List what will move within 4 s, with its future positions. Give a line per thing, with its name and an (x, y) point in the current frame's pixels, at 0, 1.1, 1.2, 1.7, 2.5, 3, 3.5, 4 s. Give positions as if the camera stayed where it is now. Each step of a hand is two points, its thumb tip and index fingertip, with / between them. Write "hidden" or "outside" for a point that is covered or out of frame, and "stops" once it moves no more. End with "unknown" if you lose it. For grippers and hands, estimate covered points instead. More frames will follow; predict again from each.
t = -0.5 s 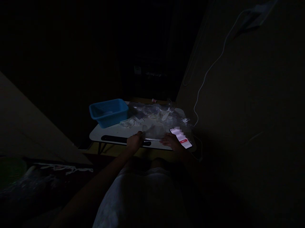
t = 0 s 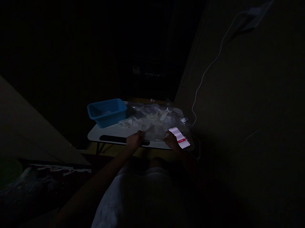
left hand: (142, 136)/(141, 134) (152, 141)/(153, 142) (155, 142)/(156, 142) (151, 136)/(149, 130) (147, 135)/(145, 128) stops
right hand: (165, 139)/(164, 132) (155, 142)/(159, 133) (155, 142)/(159, 133) (153, 141)/(159, 133) (153, 139)/(158, 131) (153, 133)/(155, 127) stops

